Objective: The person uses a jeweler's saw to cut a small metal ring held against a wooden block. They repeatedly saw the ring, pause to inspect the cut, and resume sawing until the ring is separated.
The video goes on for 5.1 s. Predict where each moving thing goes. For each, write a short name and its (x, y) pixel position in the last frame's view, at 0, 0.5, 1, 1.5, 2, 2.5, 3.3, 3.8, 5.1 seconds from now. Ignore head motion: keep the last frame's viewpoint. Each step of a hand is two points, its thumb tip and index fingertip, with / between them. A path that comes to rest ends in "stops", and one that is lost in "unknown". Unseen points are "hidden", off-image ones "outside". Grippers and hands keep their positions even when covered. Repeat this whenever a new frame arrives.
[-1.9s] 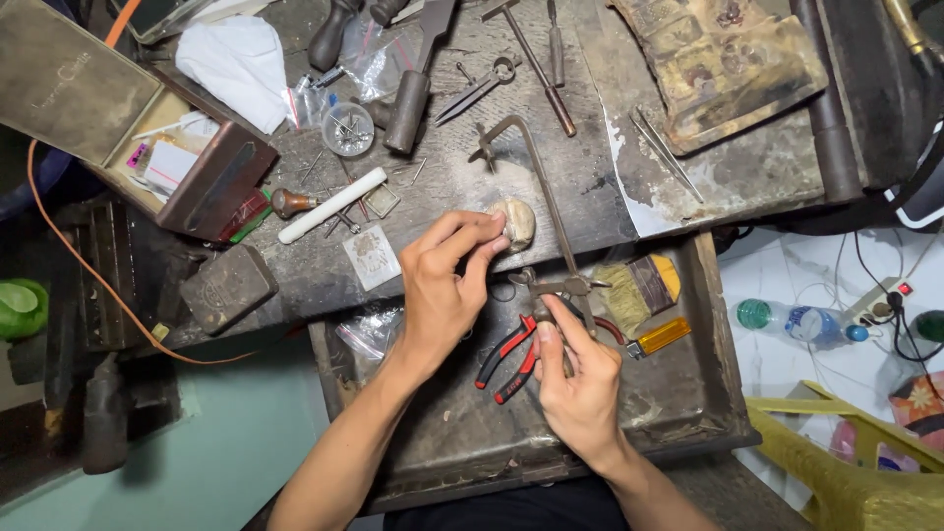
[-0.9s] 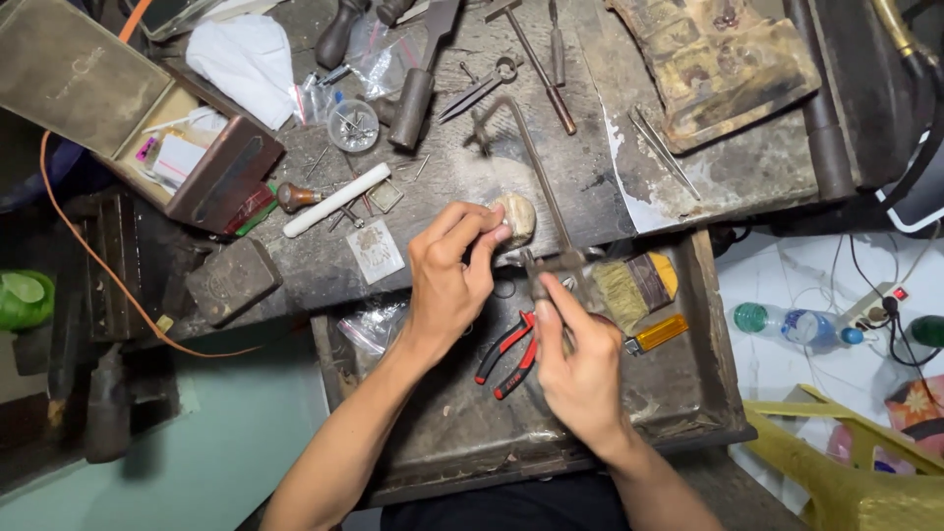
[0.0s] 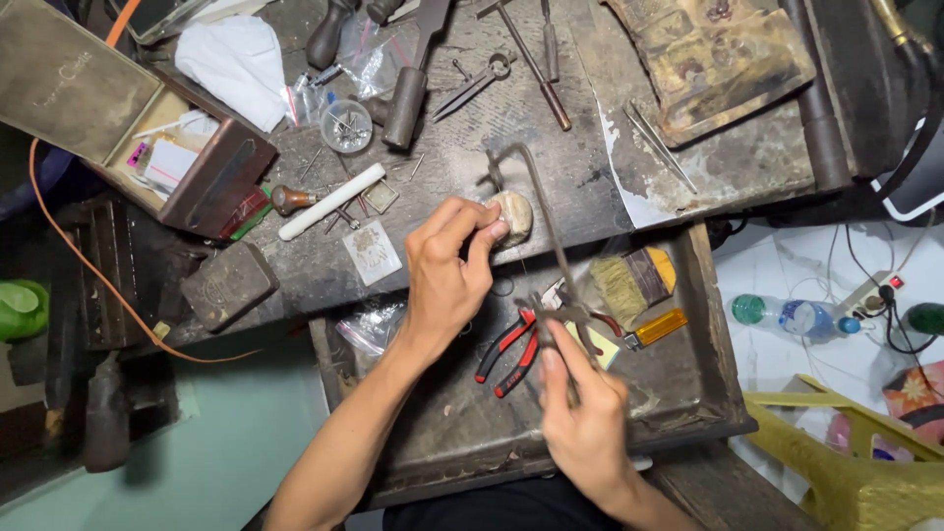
jeweler's saw: (562, 263) (572, 252) (554, 222) (557, 240) (551, 230) (570, 263) (555, 218) stops
left hand: (498, 219)/(498, 222) (499, 217)/(497, 221) (498, 223)/(500, 219) (498, 219)/(498, 225) (497, 219)/(495, 228) (497, 221)/(495, 225) (497, 220)/(499, 223) (498, 222)/(497, 230) (494, 220)/(488, 240)
right hand: (546, 364)/(548, 324) (548, 359)/(556, 326) (539, 321)/(544, 290) (542, 336)/(544, 302) (535, 330)/(540, 296) (548, 361)/(553, 328) (538, 317)/(543, 286) stops

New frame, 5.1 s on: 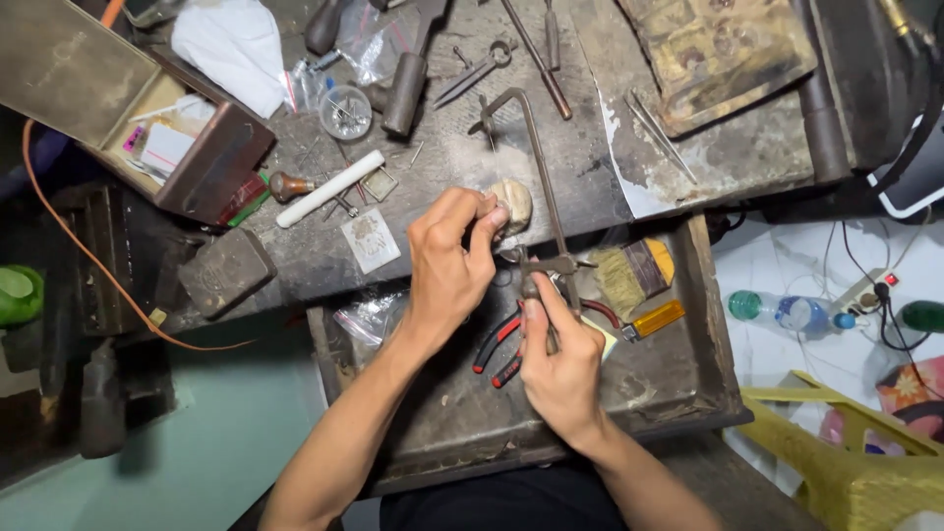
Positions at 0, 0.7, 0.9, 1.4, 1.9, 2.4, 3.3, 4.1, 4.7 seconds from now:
jeweler's saw: (552, 209) (557, 208) (556, 205) (555, 206) (564, 264) (554, 223) (639, 163) (607, 137) (617, 143)
silver ring: hidden (503, 211) (503, 210) (500, 211) hidden hidden (500, 221) (505, 245) (510, 250)
left hand: (495, 207)/(488, 228) (499, 212)/(497, 217) (499, 209)/(497, 216) (497, 209)/(498, 217) (497, 210)/(494, 221) (496, 209)/(490, 226) (494, 227)/(491, 219) (494, 255)/(490, 230) (499, 256)/(493, 229)
right hand: (531, 309)/(536, 274) (537, 310)/(542, 277) (534, 307)/(537, 274) (538, 310)/(542, 275) (542, 363)/(544, 327) (536, 325)/(541, 292) (555, 281)/(578, 241) (513, 258)/(537, 207) (516, 261)/(544, 206)

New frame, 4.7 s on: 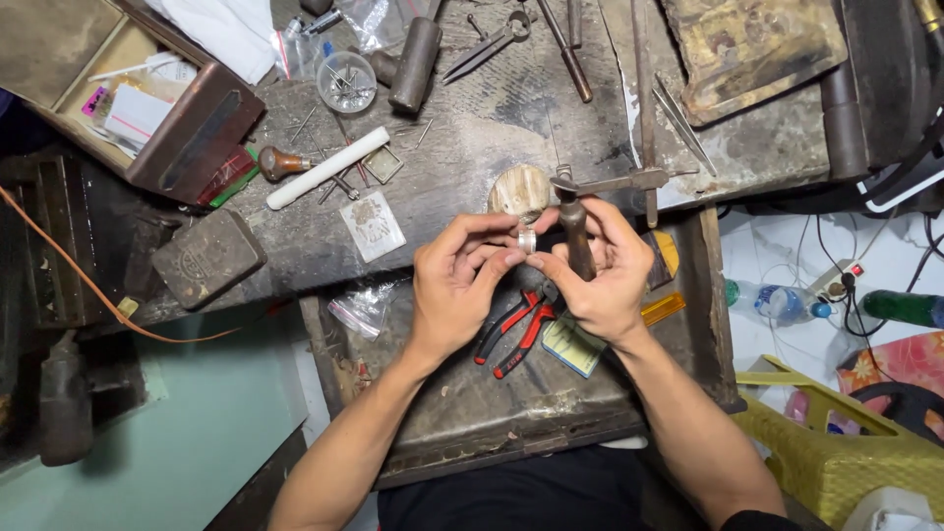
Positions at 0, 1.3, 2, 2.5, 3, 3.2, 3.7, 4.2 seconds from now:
jeweler's saw: (647, 130) (650, 131) (645, 128) (679, 127) (589, 142) (521, 172) (479, 233) (578, 172)
silver ring: (527, 240) (526, 243) (526, 242) (483, 221) (465, 209) stops
white wax candle stick: (327, 168) (327, 168) (327, 168) (327, 168) (337, 159) (378, 171) (389, 213) (307, 176)
left hand: (517, 247)/(511, 218) (520, 251)/(498, 202) (522, 254)/(496, 205) (485, 224)/(486, 212) (342, 170)/(328, 154) (379, 183)/(369, 175) (387, 192)/(401, 194) (468, 220)/(463, 173)
right hand: (531, 252)/(563, 194) (533, 252)/(563, 196) (540, 251)/(568, 203) (566, 238)/(590, 198) (555, 248)/(540, 221) (529, 266)/(519, 245) (509, 288)/(498, 270) (560, 277)/(560, 250)

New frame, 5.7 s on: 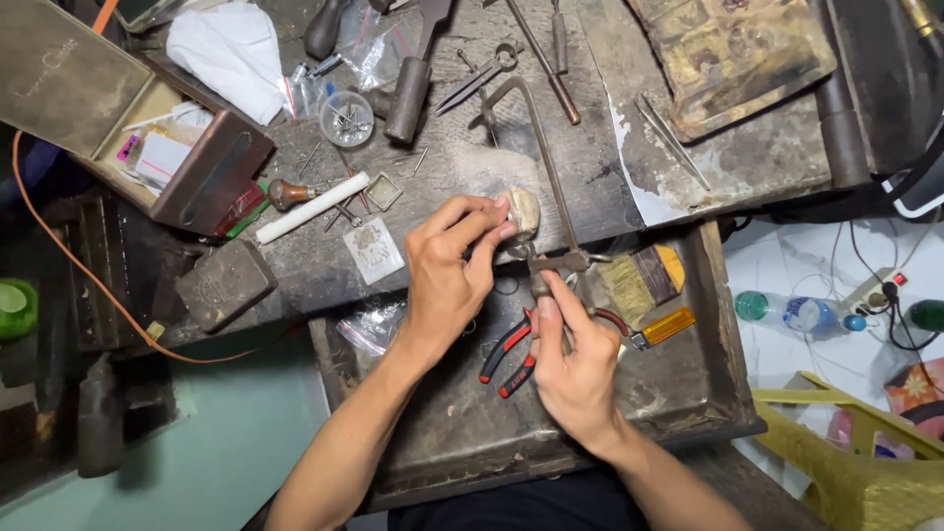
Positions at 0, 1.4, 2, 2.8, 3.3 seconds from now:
jeweler's saw: (561, 204) (559, 209) (575, 267) (559, 216) (576, 268)
right hand: (546, 306)/(545, 273) (546, 311)/(545, 274) (557, 368)/(557, 333) (541, 317)/(542, 283) (569, 375)/(569, 336)

